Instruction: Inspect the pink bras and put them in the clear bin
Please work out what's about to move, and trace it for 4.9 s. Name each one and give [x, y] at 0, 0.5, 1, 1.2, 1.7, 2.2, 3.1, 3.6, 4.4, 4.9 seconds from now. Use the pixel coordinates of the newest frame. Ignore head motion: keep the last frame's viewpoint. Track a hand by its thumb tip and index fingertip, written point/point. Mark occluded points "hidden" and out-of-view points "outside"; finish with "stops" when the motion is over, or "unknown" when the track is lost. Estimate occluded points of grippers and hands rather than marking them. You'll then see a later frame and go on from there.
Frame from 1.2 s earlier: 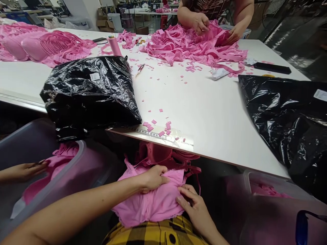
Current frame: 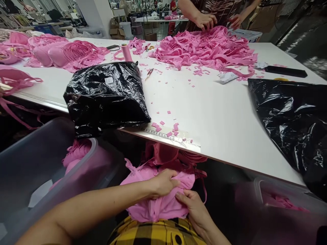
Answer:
pink padded bra: [155, 197] [157, 197] [155, 196] [154, 195] [154, 194] [153, 194] [153, 189] [153, 193] [152, 192] [154, 187]
left hand: [180, 182]/[175, 183] [178, 181]/[177, 185] [168, 188]/[174, 180] [166, 187]/[171, 184] [176, 187]/[170, 181] [183, 189]/[171, 181] [177, 176]/[170, 174] [181, 178]/[170, 173] [182, 173]/[170, 174] [184, 173]/[178, 173]
right hand: [176, 193]/[178, 203] [174, 189]/[187, 202] [186, 192]/[181, 190] [189, 194]/[186, 194] [184, 198]/[184, 196] [182, 194]/[181, 194] [181, 188]/[182, 190] [181, 186]/[180, 188] [181, 189]/[184, 189] [187, 189]/[185, 189]

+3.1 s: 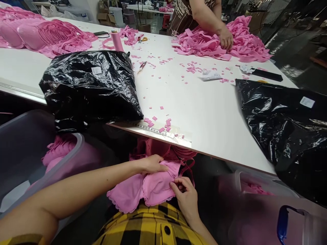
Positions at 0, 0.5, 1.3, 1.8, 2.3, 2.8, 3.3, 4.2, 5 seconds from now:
pink padded bra: [145, 185] [144, 188] [143, 187] [145, 183] [146, 188] [145, 192] [146, 194] [154, 182] [156, 181]
left hand: [169, 171]/[162, 169] [172, 173]/[162, 168] [173, 168]/[161, 170] [175, 168]/[169, 168] [178, 166]/[172, 168] [176, 174]/[168, 172] [176, 181]/[168, 177] [166, 171]/[162, 179] [165, 175]/[163, 173]
right hand: [172, 183]/[173, 184] [172, 181]/[171, 183] [172, 183]/[174, 184] [178, 183]/[176, 183] [177, 178]/[177, 178] [169, 185]/[169, 189] [167, 194]/[168, 197] [177, 189]/[175, 190] [180, 188]/[177, 176]

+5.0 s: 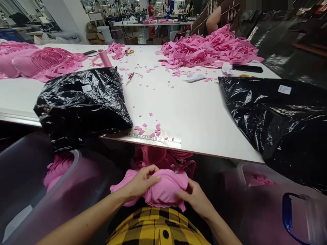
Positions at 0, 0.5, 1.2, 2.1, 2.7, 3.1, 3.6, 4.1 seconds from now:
pink padded bra: [152, 187] [151, 195] [152, 205] [151, 184] [154, 206] [153, 209] [154, 212] [147, 205]
pink padded bra: hidden hidden hidden hidden [146, 181] [145, 183] [139, 192] [128, 183]
left hand: [161, 180]/[159, 178] [164, 188]/[162, 189] [160, 203]/[160, 202] [126, 197]/[140, 188] [135, 209]/[141, 209] [144, 205]/[149, 198] [148, 195]/[148, 197] [110, 184]/[106, 196]
right hand: [177, 191]/[174, 179] [172, 195]/[169, 183] [178, 204]/[171, 189] [185, 189]/[177, 189] [189, 204]/[187, 208] [164, 176]/[163, 170] [153, 182]/[147, 188] [169, 214]/[160, 216]

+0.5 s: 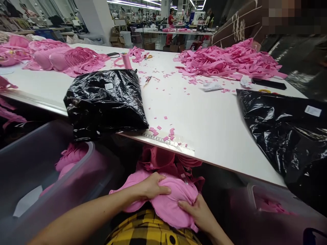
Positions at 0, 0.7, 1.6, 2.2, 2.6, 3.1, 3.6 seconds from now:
pink padded bra: [158, 196] [159, 207] [156, 185] [160, 208] [158, 211] [159, 214] [152, 206]
pink padded bra: hidden hidden hidden [154, 181] [152, 184] [149, 191] [137, 180]
left hand: [172, 192]/[169, 192] [167, 206]/[166, 205] [131, 194]/[145, 187] [142, 207]/[147, 209] [149, 205]/[154, 199] [154, 195]/[154, 198] [121, 178]/[116, 188]
right hand: [179, 201]/[176, 188] [185, 211]/[179, 195] [191, 197]/[183, 196] [198, 214]/[195, 217] [171, 179]/[169, 173] [163, 183]/[157, 188] [174, 220]/[165, 219]

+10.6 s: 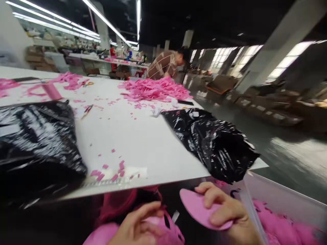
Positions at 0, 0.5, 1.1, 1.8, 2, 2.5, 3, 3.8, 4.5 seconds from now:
pink oval foam pad: [203, 209] [142, 235] [143, 237] [139, 236] [137, 235] [135, 239] outside outside outside
right hand: [216, 220]/[219, 224] outside/[153, 222] outside/[146, 237] [141, 236]/[141, 227] [136, 238]/[138, 219] [133, 243]/[133, 243] outside outside outside

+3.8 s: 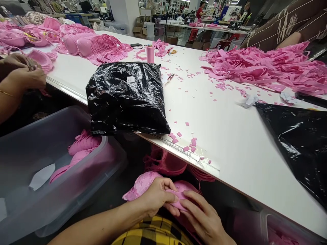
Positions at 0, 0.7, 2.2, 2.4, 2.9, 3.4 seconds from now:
pink oval foam pad: [178, 200] [179, 202] [167, 181] [166, 180] [162, 177] [161, 195]
left hand: [182, 200]/[176, 190] [179, 201]/[179, 203] [171, 175]/[171, 187] [173, 180]/[170, 191] [167, 175]/[166, 186] [167, 196]/[166, 201]
right hand: [188, 210]/[180, 200] [181, 202]/[180, 199] [173, 190]/[166, 186] [172, 194]/[166, 188] [172, 194]/[168, 178] [165, 197]/[165, 201]

